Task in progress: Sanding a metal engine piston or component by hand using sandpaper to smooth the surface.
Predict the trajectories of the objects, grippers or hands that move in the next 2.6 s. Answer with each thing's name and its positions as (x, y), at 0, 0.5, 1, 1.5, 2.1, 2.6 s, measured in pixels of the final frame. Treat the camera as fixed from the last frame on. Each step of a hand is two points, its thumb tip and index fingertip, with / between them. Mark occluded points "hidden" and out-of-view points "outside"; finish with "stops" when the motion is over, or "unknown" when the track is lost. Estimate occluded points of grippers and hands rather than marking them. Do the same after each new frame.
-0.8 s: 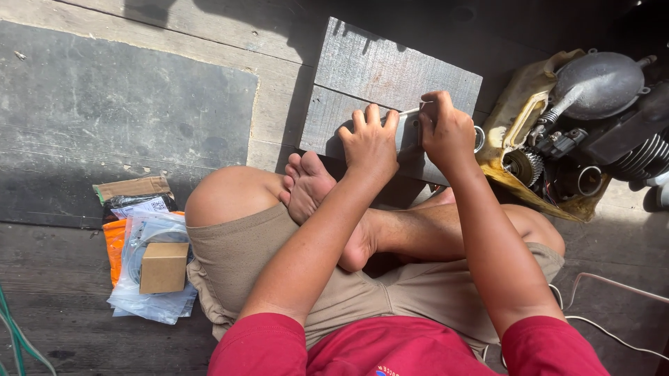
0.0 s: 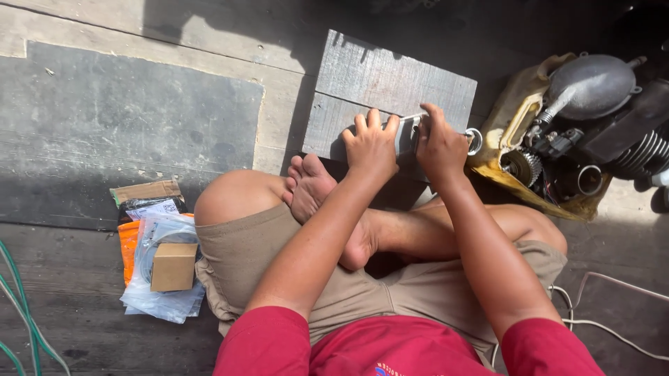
small piece of brown sandpaper: (424, 124) (422, 121) (425, 128) (440, 100) (441, 137) (438, 126)
right hand: (421, 125)/(419, 102) (424, 118)/(419, 92) (426, 122)/(423, 99) (444, 100)/(449, 75) (431, 141)/(443, 143) (427, 136)/(441, 129)

